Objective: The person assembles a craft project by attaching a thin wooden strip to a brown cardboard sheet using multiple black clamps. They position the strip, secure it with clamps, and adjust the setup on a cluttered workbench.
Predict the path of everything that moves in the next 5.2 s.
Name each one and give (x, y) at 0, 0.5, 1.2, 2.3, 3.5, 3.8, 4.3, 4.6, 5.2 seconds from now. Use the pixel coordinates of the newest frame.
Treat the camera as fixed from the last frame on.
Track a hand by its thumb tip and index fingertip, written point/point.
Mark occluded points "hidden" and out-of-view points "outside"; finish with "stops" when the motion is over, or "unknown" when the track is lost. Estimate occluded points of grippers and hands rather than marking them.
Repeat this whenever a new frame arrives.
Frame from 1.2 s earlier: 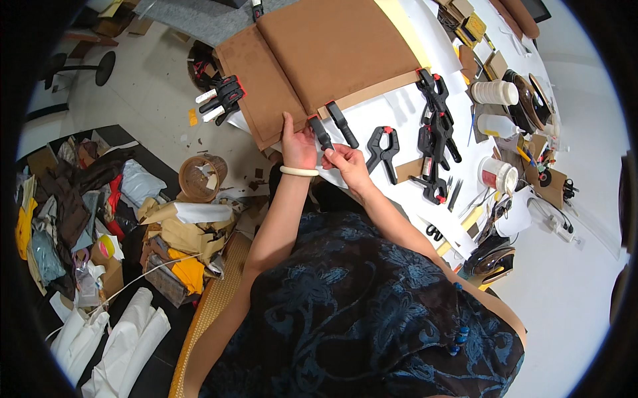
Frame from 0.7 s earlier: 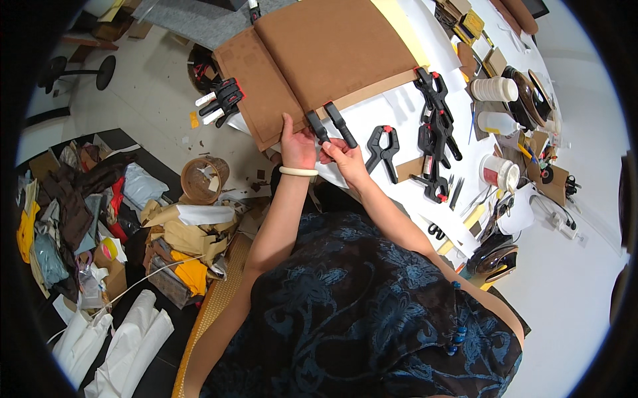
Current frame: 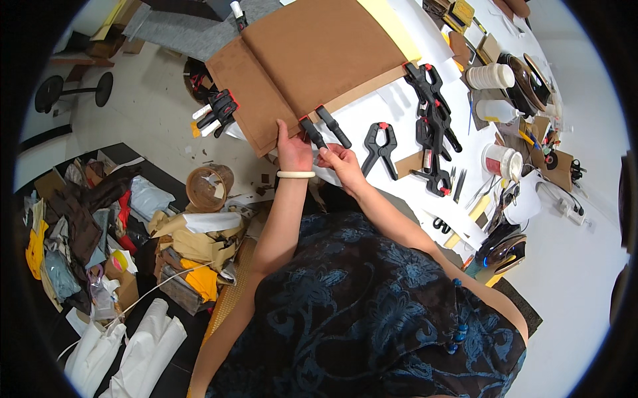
black spring clamp with red tips: hidden hidden hidden hidden hidden hidden (166, 91) (124, 82) (333, 180)
black clamp with white handles: hidden hidden hidden hidden hidden hidden (163, 96) (135, 124) (202, 117)
left hand: (277, 121)/(300, 115) (282, 121)/(294, 115) (339, 143)/(340, 140) (231, 124)/(234, 119) (173, 146)/(176, 145) (183, 76)/(182, 70) (160, 103)/(161, 100) (121, 121)/(134, 114) (184, 112)/(198, 122)
right hand: (323, 149)/(318, 151) (385, 157)/(380, 159) (434, 175)/(439, 173) (291, 96)/(298, 68) (214, 49)/(220, 42) (203, 54)/(210, 46) (168, 88)/(173, 85) (129, 99)/(135, 91) (317, 182)/(327, 189)

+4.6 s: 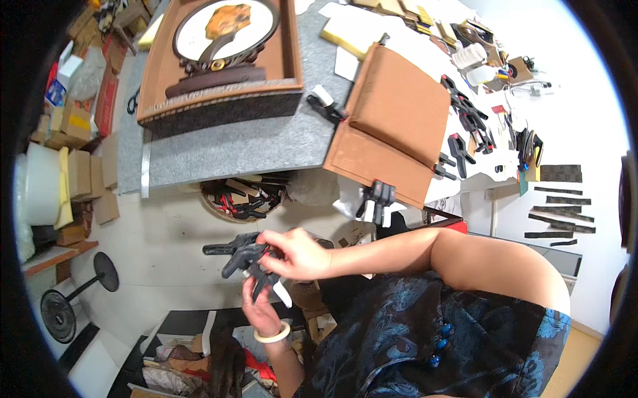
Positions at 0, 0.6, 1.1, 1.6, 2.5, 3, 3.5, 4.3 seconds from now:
black spring clamp with red tips: (229, 247) (503, 184) (518, 195) (436, 126) (426, 114) (439, 111) (450, 115) (450, 115)
black spring clamp with red tips: hidden (407, 191) (445, 188) (456, 204) (443, 194) (448, 174) (468, 144) (426, 136)
black clamp with white handles: (271, 283) (417, 208) (449, 202) (458, 210) (446, 198) (453, 181) (443, 166) (370, 219)
left hand: (246, 293)/(254, 274) (411, 215)/(415, 215) (452, 205)/(443, 203) (461, 219)/(457, 215) (448, 207)/(441, 202) (454, 189)/(449, 185) (455, 179)/(448, 173) (373, 212)/(371, 214)
right hand: (264, 260)/(261, 247) (500, 190)/(500, 191) (522, 203)/(512, 204) (442, 119)/(436, 133) (431, 106)/(427, 119) (445, 105)/(437, 113) (469, 157)/(464, 142) (434, 144)/(434, 142)

